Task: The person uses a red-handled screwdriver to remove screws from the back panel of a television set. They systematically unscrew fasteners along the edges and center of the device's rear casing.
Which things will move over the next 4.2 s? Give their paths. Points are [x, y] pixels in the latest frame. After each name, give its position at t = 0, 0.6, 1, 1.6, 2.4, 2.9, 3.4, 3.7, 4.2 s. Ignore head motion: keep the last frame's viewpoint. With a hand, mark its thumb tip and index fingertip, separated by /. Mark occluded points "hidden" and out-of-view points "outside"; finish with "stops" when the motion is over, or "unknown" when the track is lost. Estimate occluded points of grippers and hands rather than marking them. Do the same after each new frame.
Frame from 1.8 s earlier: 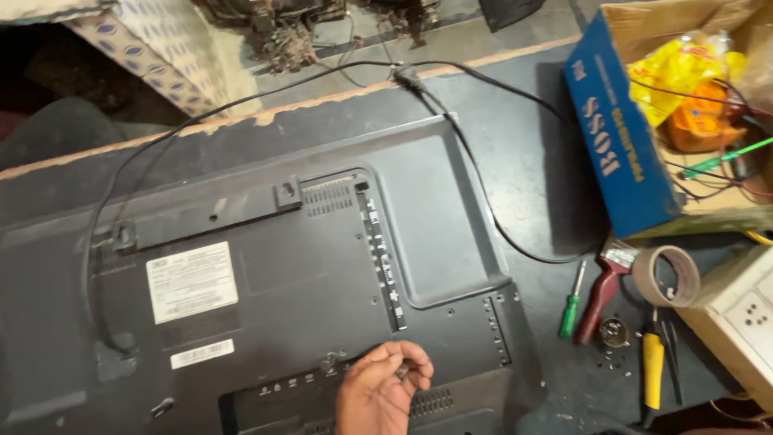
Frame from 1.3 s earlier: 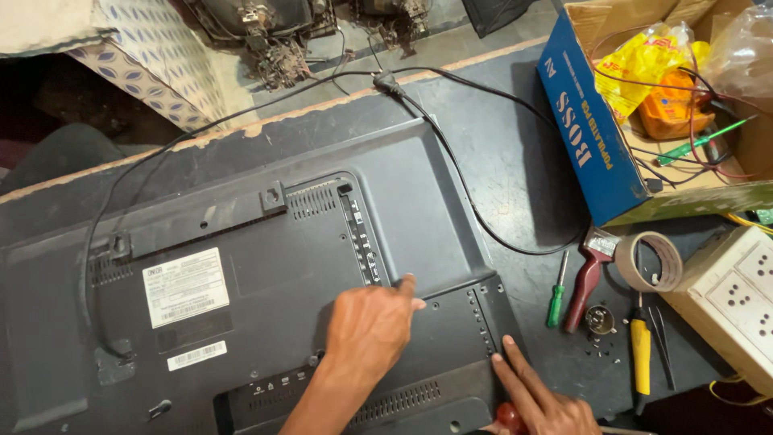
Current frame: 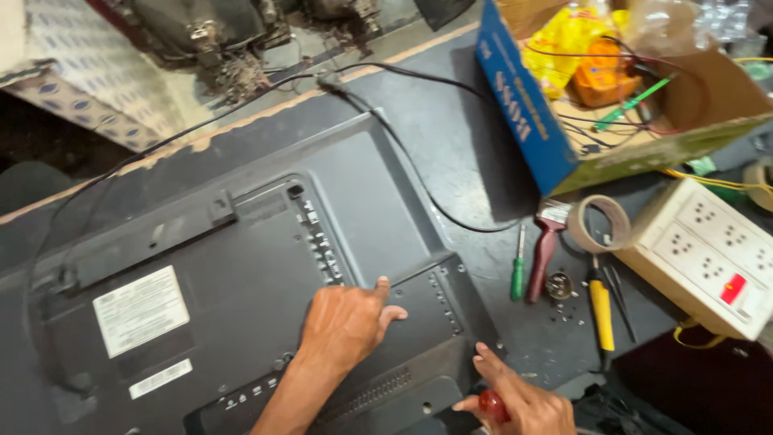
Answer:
red-handled screwdriver: [492, 405] [499, 400] [497, 397] [630, 370] [599, 358] [602, 359] [605, 365] [607, 357] [619, 355]
small black screw: hidden hidden hidden hidden [425, 319] [430, 316] [431, 319] [433, 330] [442, 321]
left hand: [403, 312]/[384, 280] [405, 313]/[380, 284] [408, 314]/[379, 280] [380, 315]/[413, 298] [392, 321]/[421, 292] [401, 313]/[428, 300] [419, 318]/[430, 315] [421, 325]/[432, 326] [425, 315]/[446, 316]
right hand: [473, 397]/[487, 360] [487, 380]/[500, 367] [481, 380]/[497, 364] [583, 364]/[636, 326] [652, 367]/[667, 363] [662, 358]/[675, 355] [659, 373]/[677, 377] [650, 354]/[659, 340] [665, 361]/[672, 327]

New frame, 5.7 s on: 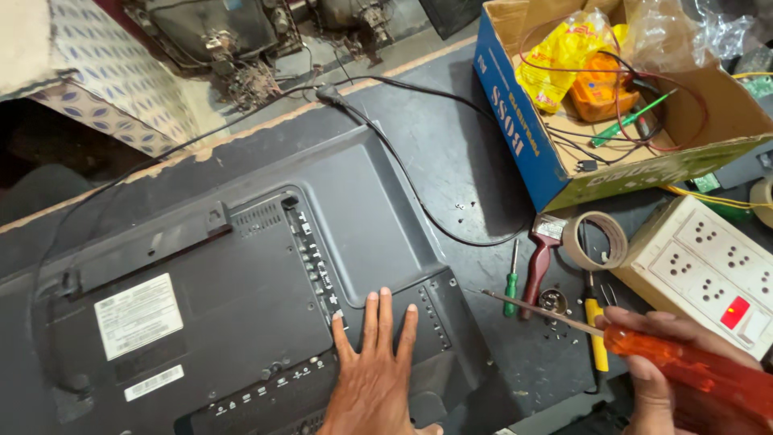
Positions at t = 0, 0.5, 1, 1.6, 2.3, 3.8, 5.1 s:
red-handled screwdriver: [621, 340] [593, 321] [575, 313] [589, 321] [588, 326] [487, 287] [461, 307]
small black screw: [488, 292] [473, 286] [464, 283] [473, 285] [471, 286] [435, 286] hidden
left hand: [439, 431]/[407, 306] [421, 381]/[413, 304] [423, 391]/[417, 308] [441, 418]/[417, 307] [425, 418]/[420, 302] [425, 425]/[420, 308] [426, 424]/[418, 309]
right hand: [642, 337]/[667, 327] [609, 323]/[629, 303] [576, 322]/[606, 299] [601, 319]/[624, 300] [597, 341]/[623, 316] [496, 304]/[527, 259] [456, 299]/[469, 254]

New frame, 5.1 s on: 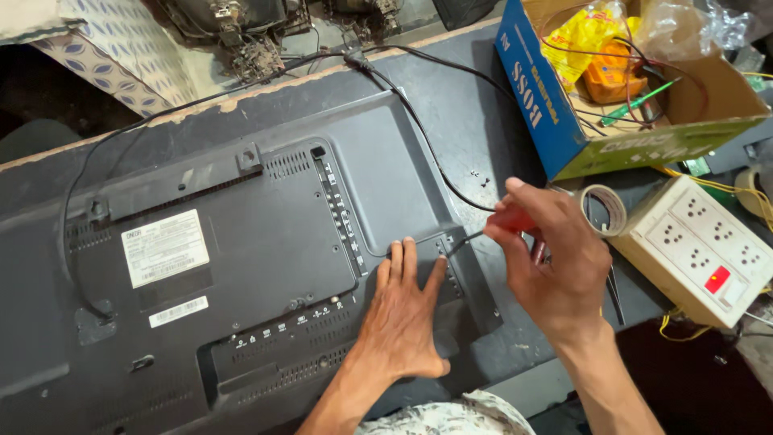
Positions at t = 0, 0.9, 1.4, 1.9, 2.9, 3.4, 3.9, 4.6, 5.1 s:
red-handled screwdriver: [498, 225] [508, 226] [507, 216] [508, 211] [504, 211] [497, 220] [583, 178] [553, 165] [602, 238]
small black screw: hidden hidden hidden hidden hidden hidden hidden [484, 171] [469, 213]
left hand: [439, 361]/[437, 257] [441, 367]/[437, 260] [439, 363]/[437, 258] [438, 362]/[438, 257] [438, 361]/[437, 257] [438, 362]/[437, 258] [442, 363]/[438, 258] [463, 368]/[440, 262] [435, 266]/[420, 238]
right hand: [490, 223]/[512, 171] [496, 223]/[539, 156] [501, 222]/[542, 158] [499, 220]/[540, 156] [497, 219]/[534, 156] [493, 218]/[516, 168] [590, 183]/[676, 152] [557, 169]/[619, 132] [621, 245]/[655, 223]

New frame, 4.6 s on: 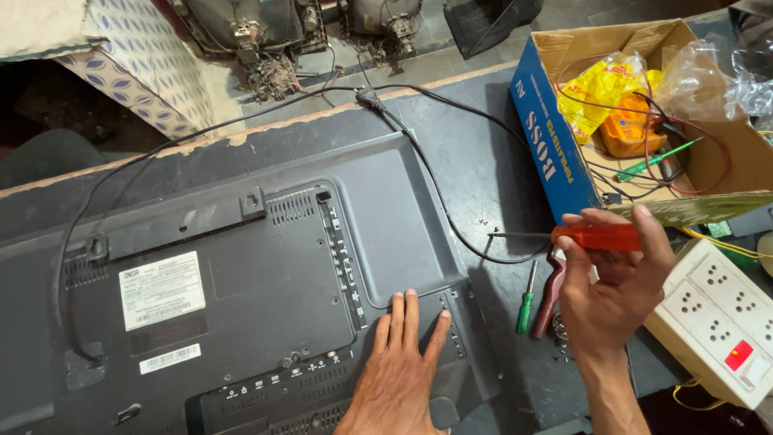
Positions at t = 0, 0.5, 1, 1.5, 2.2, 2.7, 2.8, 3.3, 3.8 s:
red-handled screwdriver: [564, 237] [614, 327] [607, 413] [607, 428] outside outside outside outside outside
small black screw: [489, 234] [471, 280] [443, 336] [436, 343] [414, 362] [412, 364] [412, 365] [416, 364] [464, 346]
left hand: [457, 433]/[439, 314] [433, 329]/[419, 291] [420, 328]/[431, 319] [422, 345]/[434, 333] [400, 360]/[411, 354] [400, 361]/[413, 360] [401, 361]/[414, 360] [403, 364]/[417, 361] [435, 406]/[439, 337]
right hand: [568, 238]/[638, 215] [635, 338]/[674, 321] [637, 419]/[680, 401] outside/[685, 426] outside/[674, 426] outside outside outside outside/[657, 427]

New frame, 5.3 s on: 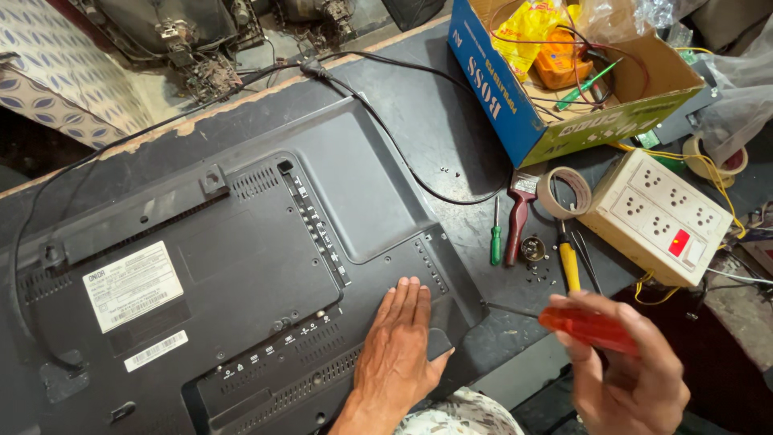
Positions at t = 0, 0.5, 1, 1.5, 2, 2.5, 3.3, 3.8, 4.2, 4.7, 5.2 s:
red-handled screwdriver: [553, 319] [530, 305] [542, 308] [547, 300] [556, 305] [553, 311] [551, 315] [551, 318] [550, 317] [548, 314] [545, 310]
right hand: [564, 334]/[622, 307] [535, 317]/[569, 276] [530, 316]/[586, 274] [546, 305]/[602, 257] [548, 305]/[609, 264] [556, 305]/[610, 271] [545, 311]/[602, 269] [544, 312]/[603, 272] [549, 316]/[602, 268] [543, 311]/[593, 270] [544, 309]/[594, 262]

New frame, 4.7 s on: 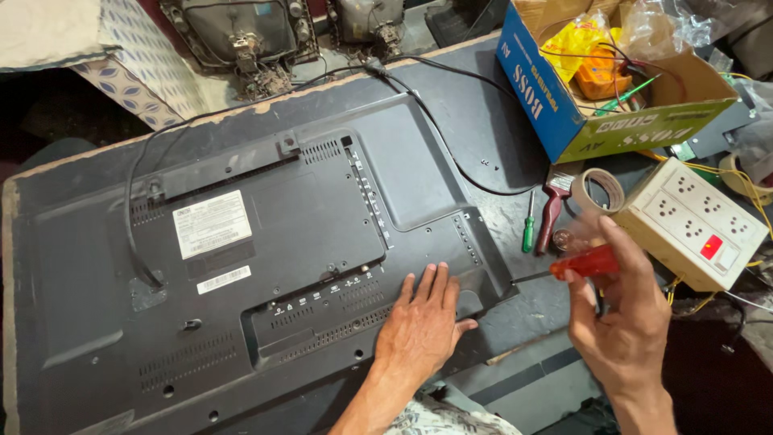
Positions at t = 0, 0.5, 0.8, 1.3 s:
right hand: [557, 271]/[603, 223] [558, 268]/[604, 218] [563, 266]/[600, 220] [573, 270]/[594, 233]

